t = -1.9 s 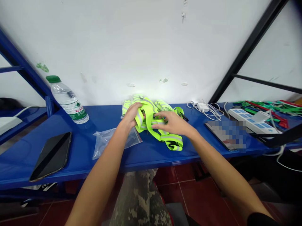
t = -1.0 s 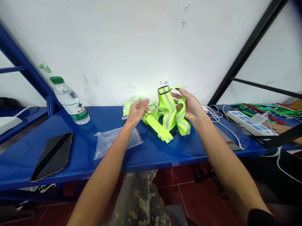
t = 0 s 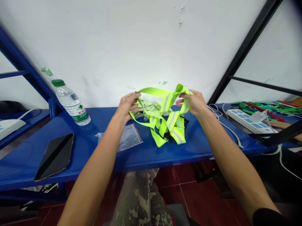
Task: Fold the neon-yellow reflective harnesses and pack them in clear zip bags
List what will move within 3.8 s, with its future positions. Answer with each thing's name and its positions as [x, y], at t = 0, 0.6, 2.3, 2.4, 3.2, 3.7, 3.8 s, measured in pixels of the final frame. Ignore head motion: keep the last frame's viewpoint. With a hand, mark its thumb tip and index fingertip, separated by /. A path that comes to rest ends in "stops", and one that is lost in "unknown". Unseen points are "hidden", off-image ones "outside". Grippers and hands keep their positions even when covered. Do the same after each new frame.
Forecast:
neon-yellow reflective harness: [166, 117] [154, 120] [166, 111] [172, 112] [163, 112] [167, 113] [165, 112]
left hand: [142, 94]/[137, 97] [146, 70]/[142, 67] [128, 93]/[122, 91] [139, 106]/[131, 95] [149, 87]/[149, 80] [165, 96]/[160, 93] [157, 88]/[150, 88]
right hand: [178, 97]/[182, 94] [158, 123]/[153, 112] [182, 78]/[187, 71] [179, 75]/[183, 72] [175, 86]/[176, 87] [165, 80]/[165, 89] [167, 85]/[167, 91]

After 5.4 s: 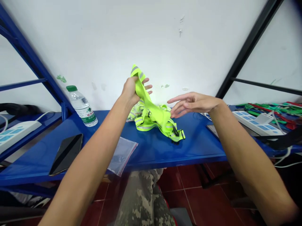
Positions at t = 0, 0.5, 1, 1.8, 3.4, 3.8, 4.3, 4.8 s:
neon-yellow reflective harness: [153, 112] [150, 105] [153, 111] [156, 116] [171, 111] [177, 113] [172, 117] [170, 109]
left hand: [145, 73]/[146, 76] [123, 64]/[135, 64] unknown
right hand: [177, 105]/[171, 99] [180, 96]/[181, 92] [201, 94]/[204, 92] [155, 108]/[155, 107] unknown

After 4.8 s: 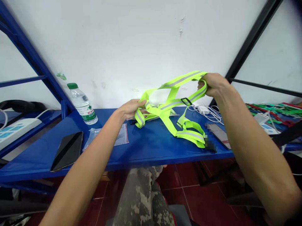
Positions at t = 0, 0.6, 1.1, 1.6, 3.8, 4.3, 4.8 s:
neon-yellow reflective harness: [170, 108] [167, 128] [162, 113] [162, 115] [158, 101] [151, 123] [153, 122]
left hand: [148, 102]/[149, 104] [149, 96]/[147, 103] [131, 90]/[130, 94] [120, 88]/[121, 89] [119, 63]/[119, 61] [136, 130]/[143, 112] [134, 119]/[137, 111]
right hand: [194, 80]/[199, 79] [153, 121]/[148, 115] [184, 87]/[184, 91] [203, 93]/[202, 95] [219, 70]/[223, 73] [174, 112]/[180, 105] [176, 128]/[173, 125]

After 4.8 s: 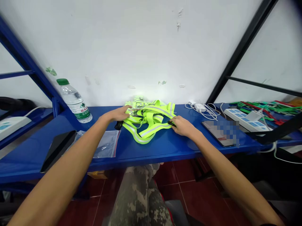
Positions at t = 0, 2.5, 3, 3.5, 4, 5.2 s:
neon-yellow reflective harness: [149, 121] [156, 117] [155, 117] [154, 115] [153, 122] [156, 126]
left hand: [130, 117]/[134, 109] [98, 78]/[101, 85] [118, 79]/[113, 74] unknown
right hand: [172, 126]/[169, 123] [207, 93]/[208, 95] [188, 94]/[196, 93] [208, 91]/[215, 83] [167, 110]/[167, 107] [166, 119]/[165, 118]

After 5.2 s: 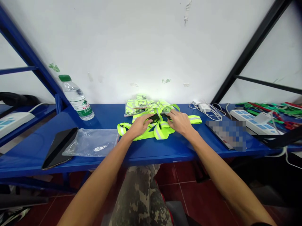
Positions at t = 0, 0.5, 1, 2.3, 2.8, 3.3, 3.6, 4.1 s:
neon-yellow reflective harness: [159, 126] [158, 127] [158, 127] [159, 128] [158, 130] [157, 128] [154, 123] [158, 119]
left hand: [153, 120]/[155, 114] [155, 122]/[154, 120] [154, 121]/[153, 120] [156, 123]/[155, 120] [156, 124]/[155, 117] [158, 122]/[158, 114] [155, 106]/[159, 100] [149, 91]/[155, 87]
right hand: [169, 119]/[168, 117] [169, 118]/[167, 120] [169, 118]/[167, 119] [164, 125]/[162, 126] [162, 129]/[163, 132] [165, 125]/[164, 112] [172, 114]/[174, 109] [172, 109]/[172, 101]

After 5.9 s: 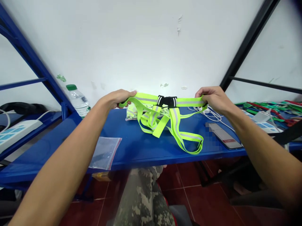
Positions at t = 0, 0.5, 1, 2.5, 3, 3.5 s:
neon-yellow reflective harness: [165, 116] [166, 120] [169, 118] [152, 130] [153, 128] [161, 128]

